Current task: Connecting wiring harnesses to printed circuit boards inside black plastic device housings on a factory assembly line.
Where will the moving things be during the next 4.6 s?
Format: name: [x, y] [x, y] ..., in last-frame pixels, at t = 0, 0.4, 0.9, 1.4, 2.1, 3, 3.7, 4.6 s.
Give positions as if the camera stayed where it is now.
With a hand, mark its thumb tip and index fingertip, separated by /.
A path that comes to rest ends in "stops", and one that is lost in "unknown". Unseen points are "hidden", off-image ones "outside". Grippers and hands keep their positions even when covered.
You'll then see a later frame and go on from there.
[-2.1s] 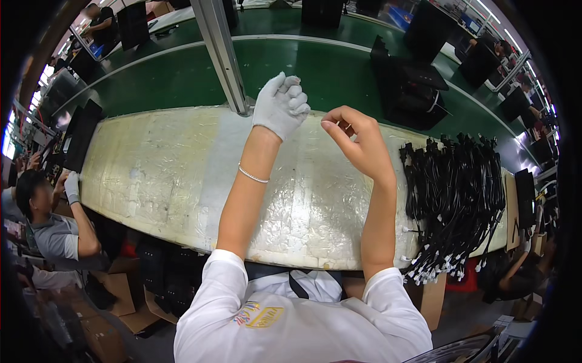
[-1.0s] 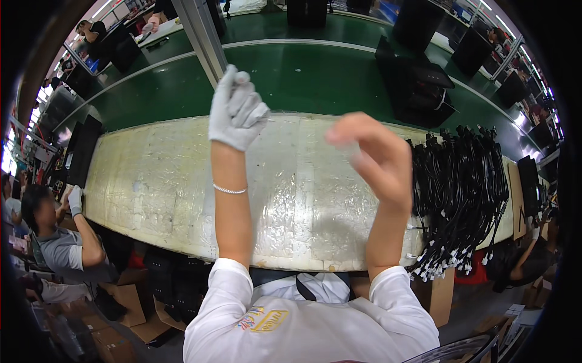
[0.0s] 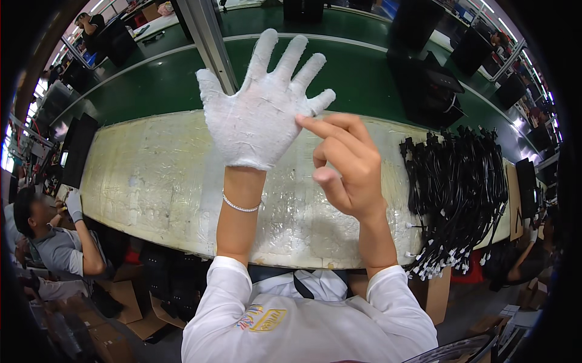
black plastic device housing: [77, 151] [77, 151] [77, 151] [113, 178] [173, 198] [310, 162] [327, 171] [327, 171]
black ribbed cover with circuit board: hidden hidden [66, 187] [94, 164] [151, 181] [310, 130] [312, 254] [317, 252]
left hand: [200, 72]/[275, 32] [216, 64]/[269, 55] [116, 171]/[115, 173] [142, 169]/[140, 176] [135, 192]/[129, 181] [270, 117]/[269, 109] [272, 295]/[271, 261] [338, 256]/[347, 237]
right hand: [311, 179]/[328, 163] [292, 201]/[322, 176] [369, 344]/[364, 350] unknown

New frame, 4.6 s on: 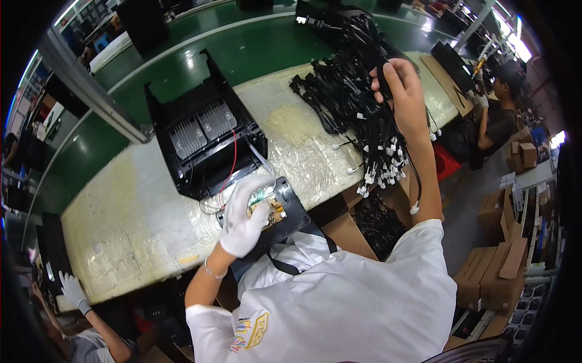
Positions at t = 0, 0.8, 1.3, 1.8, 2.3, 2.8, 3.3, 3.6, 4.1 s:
bundled black power cord: [368, 45] [190, 103] [212, 109] [219, 117] [192, 138] [209, 100] stops
white cable tie: hidden hidden hidden hidden hidden hidden [292, 124] [275, 163] [279, 164]
left hand: [267, 203]/[266, 181] [136, 90]/[153, 91] [189, 143]/[174, 115] [188, 141]/[179, 130] [174, 134]/[184, 138] [236, 155]/[232, 150] [267, 169]/[274, 165] [265, 169]/[269, 161] [258, 172]/[257, 172]
right hand: [386, 66]/[380, 65] [272, 193]/[265, 195] [276, 189]/[275, 187] [278, 191]/[276, 190] [282, 196]/[279, 192] [283, 142]/[283, 139] [291, 124]/[290, 121] [283, 154]/[281, 153] [289, 160]/[285, 155]

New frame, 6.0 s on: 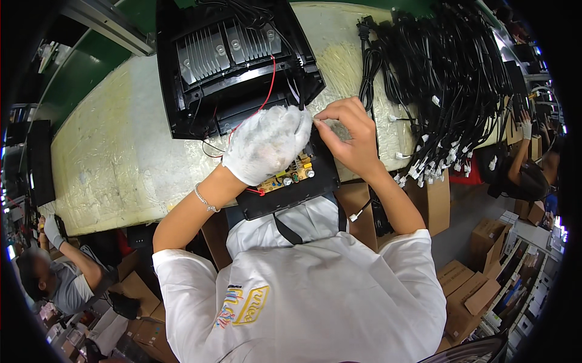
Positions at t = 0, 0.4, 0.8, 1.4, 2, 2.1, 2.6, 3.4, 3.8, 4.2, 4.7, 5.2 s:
black plastic device housing: [236, 64] [236, 64] [236, 64] [236, 64] [236, 64] [236, 64] [237, 49] [228, 56] stops
black ribbed cover with circuit board: [286, 175] [286, 175] [286, 175] [286, 175] [286, 175] [281, 171] [303, 182] [314, 163] [308, 160] stops
white cable tie: [313, 120] [316, 119] [322, 118] [329, 110] hidden hidden hidden hidden hidden hidden hidden hidden
left hand: [288, 138]/[305, 114] [292, 140]/[312, 114] [302, 130]/[324, 114] [318, 114]/[297, 103] [300, 199]/[268, 133] [274, 223]/[267, 197] [286, 232]/[288, 225] [279, 164]/[266, 142] [274, 158]/[265, 135] [275, 158]/[260, 132] [279, 169]/[269, 144] [272, 162]/[270, 141]
right hand: [322, 123]/[323, 117] [321, 123]/[323, 117] [326, 123]/[326, 117] [335, 112]/[335, 108] [341, 113]/[350, 94] [328, 124]/[323, 101] [248, 137]/[239, 131] [292, 123]/[256, 100] [294, 131]/[278, 128] [268, 127]/[253, 117] [284, 129]/[264, 122] [297, 135]/[277, 129]

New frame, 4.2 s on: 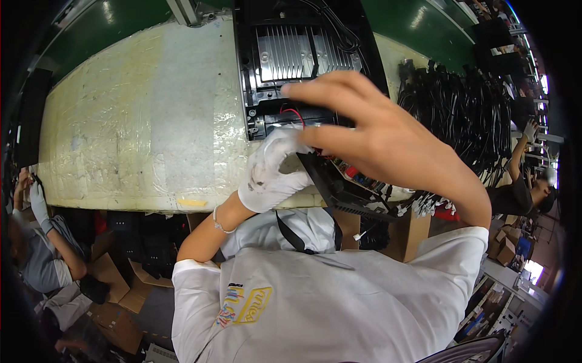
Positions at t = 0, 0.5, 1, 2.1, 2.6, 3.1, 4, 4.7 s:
black plastic device housing: [307, 62] [307, 62] [307, 62] [340, 93] [329, 35] outside hidden hidden
black ribbed cover with circuit board: [347, 184] [348, 186] [348, 184] [408, 143] [406, 72] outside hidden hidden
left hand: [312, 173]/[309, 147] [313, 184]/[315, 160] [308, 176]/[313, 157] [218, 29]/[182, 8] [284, 134]/[251, 46] outside outside [233, 35]/[235, 26]
right hand: [335, 150]/[328, 137] [340, 152]/[325, 141] [346, 160]/[333, 150] outside [364, 148]/[366, 102] [359, 15]/[359, 6] outside [238, 51]/[245, 55]

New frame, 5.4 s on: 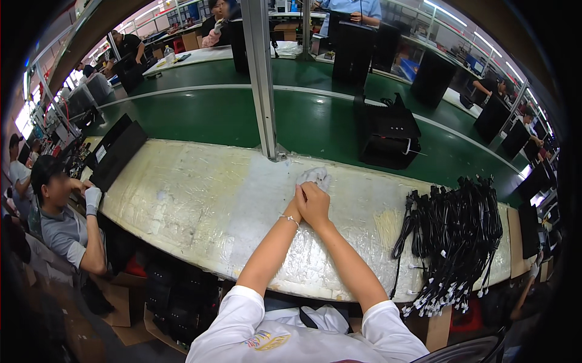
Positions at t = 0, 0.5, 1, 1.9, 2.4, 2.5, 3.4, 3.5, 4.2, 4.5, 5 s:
left hand: [299, 177]/[302, 167] [309, 182]/[314, 171] [320, 187]/[328, 175] [326, 174]/[319, 174] stops
right hand: [298, 187]/[302, 192] [297, 187]/[301, 193] [296, 189]/[297, 190] [393, 242]/[361, 255] [356, 253]/[326, 251] [353, 256]/[322, 254] [322, 268]/[293, 270] [320, 271]/[291, 275] [283, 269]/[267, 310] [313, 278]/[298, 323] [318, 267]/[316, 319]

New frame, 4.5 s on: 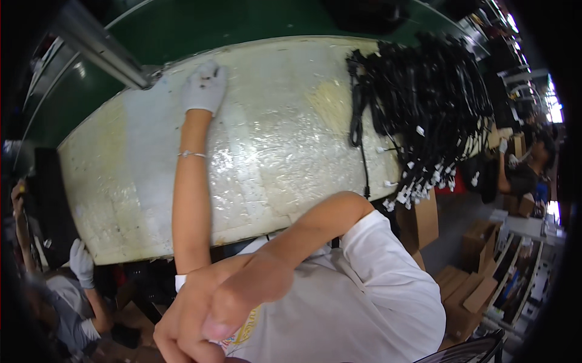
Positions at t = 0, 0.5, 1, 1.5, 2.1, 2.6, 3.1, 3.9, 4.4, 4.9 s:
black plastic device housing: [50, 207] [50, 207] [50, 207] [50, 207] [50, 207] [50, 207] [63, 211] [164, 231] [233, 120] [233, 120]
black ribbed cover with circuit board: hidden [43, 225] [43, 225] [43, 225] [43, 225] [43, 225] [47, 215] [170, 195] [243, 54] [277, 220]
left hand: [221, 67]/[215, 71] [221, 66]/[215, 72] [222, 67]/[216, 71] [221, 65]/[216, 69] [220, 66]/[215, 70] [214, 67]/[211, 59] [82, 235]/[80, 245] [137, 218]/[101, 195] [194, 43]/[171, 40] [235, 249]/[229, 247]
right hand: [209, 333]/outside [202, 323]/outside [206, 336]/outside [204, 321]/outside [206, 326]/[216, 361] [194, 324]/[224, 357] [175, 306]/[170, 293] [256, 225]/[233, 197] [324, 96]/[311, 69] [334, 210]/[323, 202]

